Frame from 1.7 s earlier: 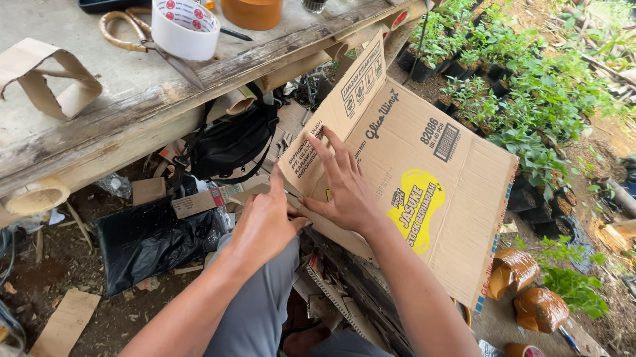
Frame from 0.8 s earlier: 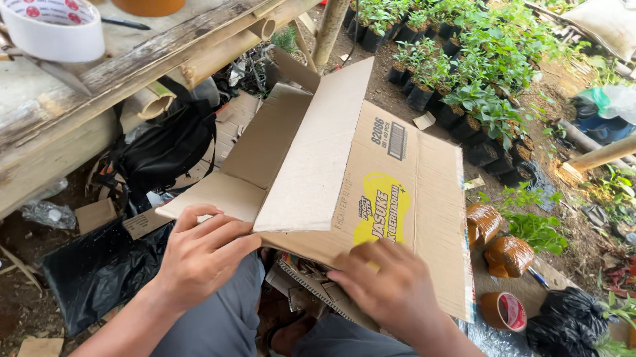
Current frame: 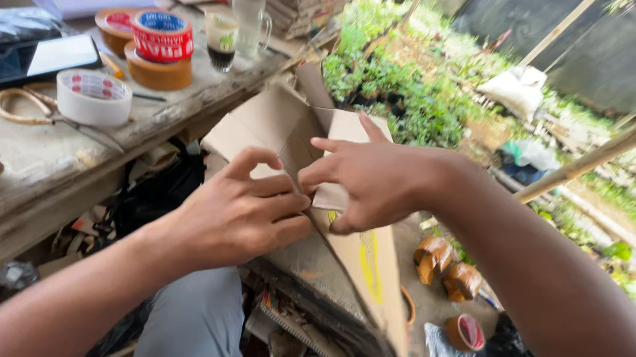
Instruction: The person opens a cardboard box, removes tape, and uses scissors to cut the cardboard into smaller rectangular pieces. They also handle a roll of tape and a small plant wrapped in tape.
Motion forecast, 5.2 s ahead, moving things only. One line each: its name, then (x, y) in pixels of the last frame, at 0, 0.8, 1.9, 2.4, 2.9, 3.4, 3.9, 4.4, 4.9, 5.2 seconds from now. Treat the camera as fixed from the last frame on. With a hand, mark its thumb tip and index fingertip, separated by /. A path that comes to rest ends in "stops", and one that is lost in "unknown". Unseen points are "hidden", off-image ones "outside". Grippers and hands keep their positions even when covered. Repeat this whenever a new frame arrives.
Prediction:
brown cardboard box with yellow label: (323, 178) (258, 207) (297, 246) (307, 255) (343, 260) (314, 218) (322, 208) (327, 214) (330, 222) (325, 222)
orange-handled scissors: (407, 305) hidden hidden hidden hidden hidden (400, 321) (422, 352) outside outside
left hand: (282, 231)/(291, 226) outside/(234, 349) outside/(235, 338) (211, 344)/(249, 344) (263, 294)/(277, 259) (244, 259)/(244, 245) (261, 217)/(272, 206) (276, 224)/(288, 211) (266, 245)/(277, 225) (259, 251)/(272, 230)
right hand: (333, 231)/(301, 202) outside/(277, 343) outside/(315, 343) (383, 329)/(406, 329) outside outside/(410, 342) (399, 321)/(401, 321) outside outside outside

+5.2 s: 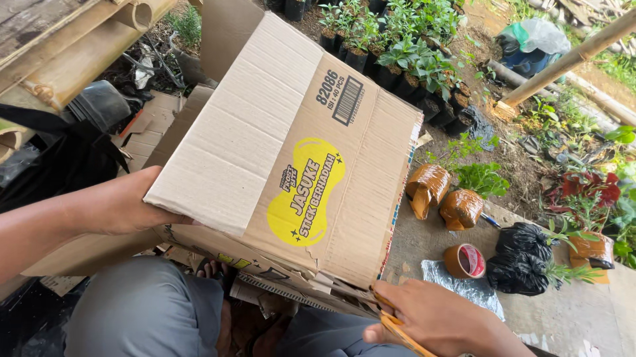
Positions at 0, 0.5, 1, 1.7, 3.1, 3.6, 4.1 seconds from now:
brown cardboard box with yellow label: (283, 164) (286, 163) (283, 162) (287, 173) (283, 183) (277, 181) (278, 181)
orange-handled scissors: (383, 312) (357, 295) (349, 295) (334, 307) (333, 304) (322, 299) (351, 297)
left hand: (200, 220)/(217, 187) (203, 217)/(221, 188) (206, 203)/(217, 196) (223, 204)/(233, 202) (228, 219)/(237, 210) (207, 203)/(223, 203) (179, 207)/(205, 199)
right hand: (369, 334)/(395, 315) (338, 312)/(366, 297) (334, 314)/(359, 297) (334, 317)/(353, 319) (320, 323)/(351, 317) (306, 316)/(344, 311) (356, 309)/(361, 267)

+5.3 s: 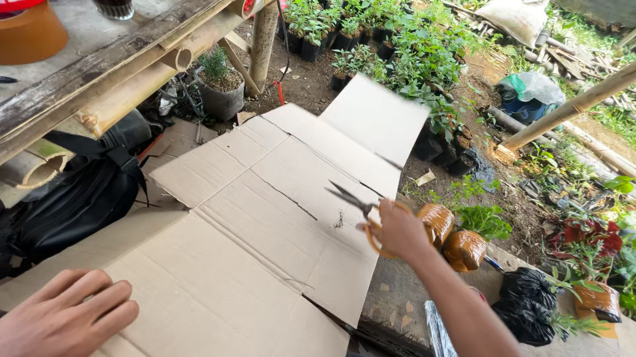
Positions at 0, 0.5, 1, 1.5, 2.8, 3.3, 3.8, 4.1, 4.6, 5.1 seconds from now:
brown cardboard box with yellow label: (258, 228) (241, 233) (254, 242) (274, 212) (310, 177) (308, 173) (309, 175) (293, 184) (289, 186) (301, 180)
orange-handled scissors: (372, 213) (364, 224) (377, 226) (391, 183) (347, 226) (346, 224) (343, 225) (339, 229) (340, 230) (348, 231)
narrow cardboard strip: hidden hidden hidden hidden hidden hidden hidden (283, 278) (298, 284) (298, 275)
left hand: (121, 347)/(117, 317) outside/(139, 338) outside/(183, 352) (217, 279)/(222, 270) (277, 253)/(277, 247) (301, 271)/(316, 248) (293, 276)/(290, 274) (260, 329)/(259, 324) (263, 281)/(301, 242) (260, 266)/(297, 258)
right hand: (359, 225)/(385, 219) (354, 236)/(367, 234) (362, 231)/(379, 237) (383, 186)/(396, 186) (331, 241)/(360, 212) (331, 239)/(361, 213) (331, 242)/(357, 214) (326, 255)/(354, 220) (330, 256)/(357, 230) (337, 254)/(365, 239)

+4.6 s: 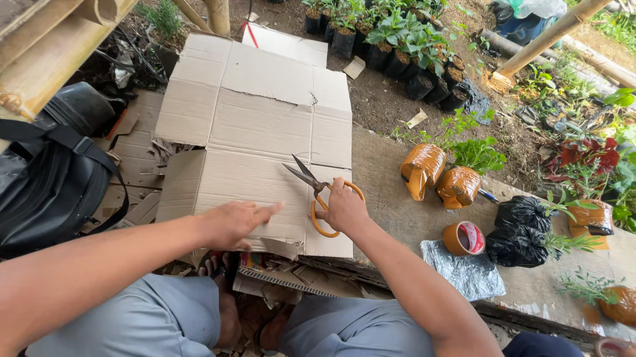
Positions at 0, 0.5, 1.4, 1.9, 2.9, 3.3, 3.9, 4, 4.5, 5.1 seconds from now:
brown cardboard box with yellow label: (258, 149) (271, 141) (255, 159) (258, 150) stops
orange-handled scissors: (320, 188) (328, 189) (303, 182) (324, 175) (376, 212) stops
narrow cardboard strip: (281, 248) (280, 239) (249, 274) (259, 275) (282, 182) (264, 212) (308, 251) (313, 235) (298, 237) (301, 223)
left hand: (245, 250)/(279, 206) (240, 235)/(278, 222) (247, 332)/(244, 326) (263, 236)/(269, 218) (275, 186)/(258, 222) (258, 178)/(235, 138) (302, 218)/(303, 163) (305, 225)/(299, 167) (290, 219)/(293, 167) (283, 212)/(289, 202)
right hand: (313, 216)/(339, 186) (320, 214)/(347, 194) (294, 212)/(322, 161) (311, 191)/(335, 180) (310, 189)/(274, 165) (270, 220)/(272, 222) (286, 203)/(276, 203) (287, 207)/(283, 210) (290, 202)/(282, 194) (289, 201)/(286, 196)

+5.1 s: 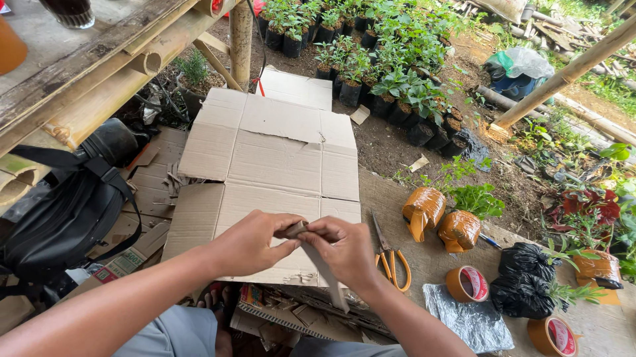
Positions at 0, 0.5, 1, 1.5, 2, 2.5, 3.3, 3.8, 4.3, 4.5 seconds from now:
narrow cardboard strip: (316, 258) (316, 255) (285, 307) (320, 257) (282, 224) (284, 246) (319, 281) (346, 235) (301, 235) (299, 230)
left hand: (300, 246)/(305, 236) (297, 235)/(303, 235) (274, 309)/(279, 306) (316, 268)/(312, 267) (260, 195)/(262, 185) (285, 226)/(280, 221) (313, 267)/(312, 288) (288, 240)/(286, 249) (296, 242)/(307, 217) (293, 234)/(304, 209)
right hand: (304, 236)/(302, 231) (302, 248)/(304, 227) (289, 309)/(278, 289) (316, 225)/(313, 217) (298, 258)/(289, 259) (297, 262)/(292, 229) (312, 285)/(322, 246) (358, 209)/(347, 241) (307, 239)/(299, 229) (305, 240)/(307, 238)

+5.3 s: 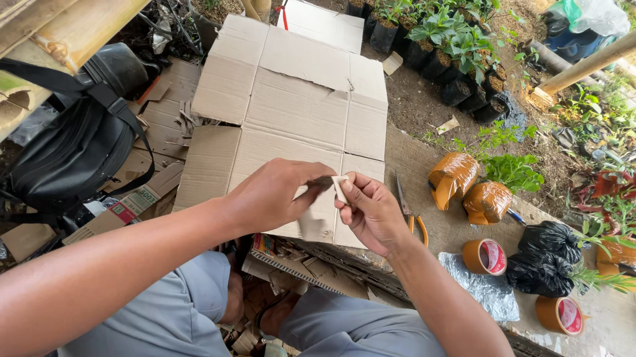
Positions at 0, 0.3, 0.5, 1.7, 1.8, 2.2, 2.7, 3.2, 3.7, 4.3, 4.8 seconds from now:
narrow cardboard strip: (332, 193) (325, 205) (319, 216) (314, 208) (313, 214) (302, 225) (308, 222) (306, 220) (322, 204) (321, 202) (301, 199)
left hand: (319, 195)/(337, 176) (314, 182)/(314, 181) (314, 189)/(316, 189) (316, 185)/(312, 189) (319, 193)/(317, 195) (319, 209)/(314, 211) (316, 218)/(314, 213) (315, 217)/(318, 220) (322, 198)/(319, 211) (320, 203)/(337, 198) (291, 205)/(315, 155)
right hand: (350, 181)/(347, 187) (331, 194)/(332, 193) (327, 201)/(338, 175) (335, 186)/(329, 180) (330, 191)/(323, 186) (323, 214)/(328, 207) (327, 206)/(325, 201) (327, 206)/(325, 198) (329, 198)/(333, 182) (325, 208)/(322, 198) (311, 213)/(309, 179)

